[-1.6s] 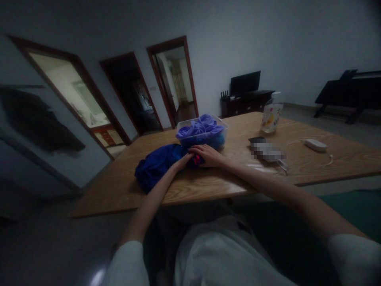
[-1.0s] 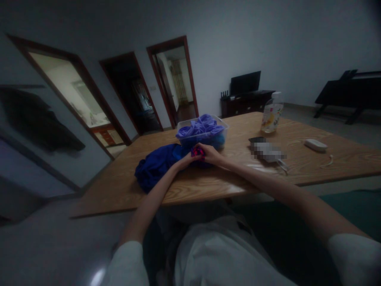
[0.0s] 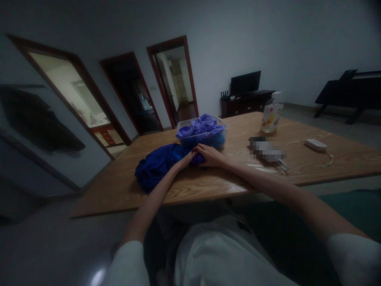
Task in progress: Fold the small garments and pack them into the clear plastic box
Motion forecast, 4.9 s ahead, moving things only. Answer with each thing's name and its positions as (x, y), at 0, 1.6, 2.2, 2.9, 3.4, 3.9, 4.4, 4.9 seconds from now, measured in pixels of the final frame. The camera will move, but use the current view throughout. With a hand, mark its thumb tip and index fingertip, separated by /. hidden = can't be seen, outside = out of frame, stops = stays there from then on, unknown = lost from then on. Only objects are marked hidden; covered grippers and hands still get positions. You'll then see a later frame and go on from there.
left hand: (199, 151)/(201, 148) (203, 158)/(202, 148) (204, 161)/(199, 142) (205, 161)/(202, 145) (197, 154)/(197, 152) (197, 150)/(192, 157) (197, 150)/(191, 141) (196, 150)/(194, 140)

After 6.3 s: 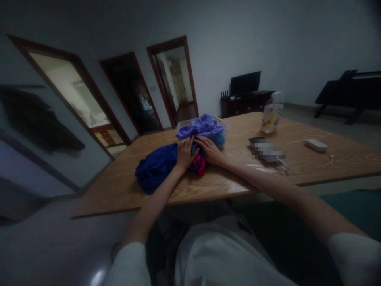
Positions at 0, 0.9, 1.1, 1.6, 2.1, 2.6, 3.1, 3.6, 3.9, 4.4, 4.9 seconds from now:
purple garment with pink stripes: (198, 160) (198, 159) (198, 159) (198, 159) (198, 158) (192, 156) (193, 155) (201, 150) (200, 151) (202, 157) (203, 157)
left hand: (198, 149)/(193, 136) (192, 149)/(194, 137) (192, 149)/(194, 137) (192, 148)/(194, 136) (190, 148)/(192, 136) (184, 145)/(187, 133) (186, 146)/(189, 137) (192, 146)/(190, 137) stops
right hand: (202, 151)/(194, 140) (203, 150)/(194, 139) (202, 149)/(194, 138) (202, 150)/(194, 138) (202, 151)/(195, 147) (195, 164)/(189, 150) (199, 156)/(190, 150) (204, 144)/(197, 139) (203, 145)/(197, 139) (206, 145)/(196, 135) (206, 144)/(199, 130)

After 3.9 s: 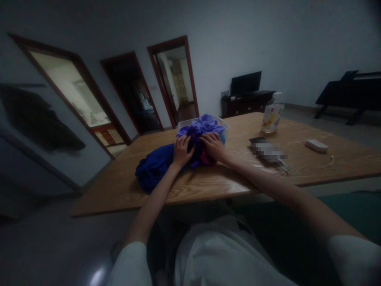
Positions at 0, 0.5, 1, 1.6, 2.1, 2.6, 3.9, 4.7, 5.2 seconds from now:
purple garment with pink stripes: (200, 151) (202, 156) (203, 157) (204, 157) (204, 157) (203, 157) (204, 157) (204, 159) (207, 159)
left hand: (194, 146)/(191, 136) (193, 147)/(191, 138) (193, 146)/(193, 138) (197, 149)/(200, 140) (198, 146)/(200, 136) (196, 140)/(198, 133) (195, 142)/(195, 136) (193, 145)/(196, 135) (202, 148)/(199, 138)
right hand: (203, 145)/(198, 139) (207, 145)/(197, 134) (206, 144)/(200, 130) (206, 140)/(202, 132) (205, 140)/(202, 133) (202, 145)/(200, 133) (206, 139)/(200, 134) (204, 142)/(200, 138) (206, 137)/(203, 135)

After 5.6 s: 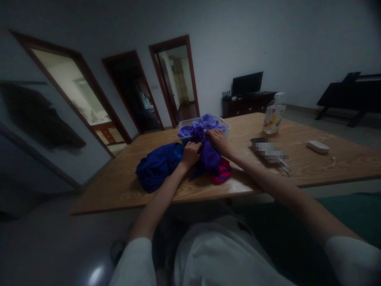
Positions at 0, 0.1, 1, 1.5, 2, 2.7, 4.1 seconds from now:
left hand: (202, 150)/(202, 147) (202, 152)/(204, 148) (203, 150)/(202, 138) (202, 149)/(203, 138) (202, 151)/(203, 140) (200, 151)/(201, 142) (195, 145)/(198, 137)
right hand: (209, 137)/(205, 135) (209, 138)/(204, 135) (209, 141)/(203, 130) (209, 141)/(203, 132) (209, 141)/(203, 133) (210, 142)/(204, 133) (209, 146)/(202, 141)

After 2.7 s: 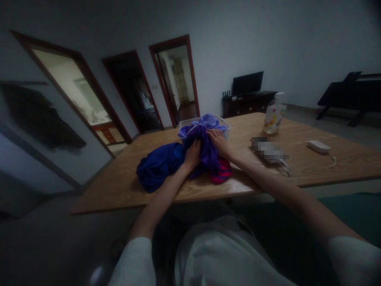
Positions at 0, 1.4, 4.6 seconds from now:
left hand: (200, 151)/(201, 141) (195, 144)/(198, 137) (203, 151)/(200, 143)
right hand: (210, 142)/(204, 132) (209, 146)/(202, 141) unknown

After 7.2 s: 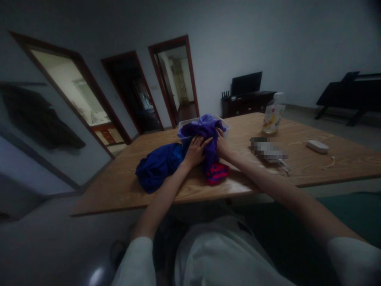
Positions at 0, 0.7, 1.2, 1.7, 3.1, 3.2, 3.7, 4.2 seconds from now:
left hand: (203, 152)/(211, 139) (200, 137)/(204, 130) (193, 139)/(198, 133) (199, 144)/(208, 132) (198, 141)/(204, 130) (198, 142)/(203, 132) (198, 138)/(203, 134) (198, 137)/(198, 133)

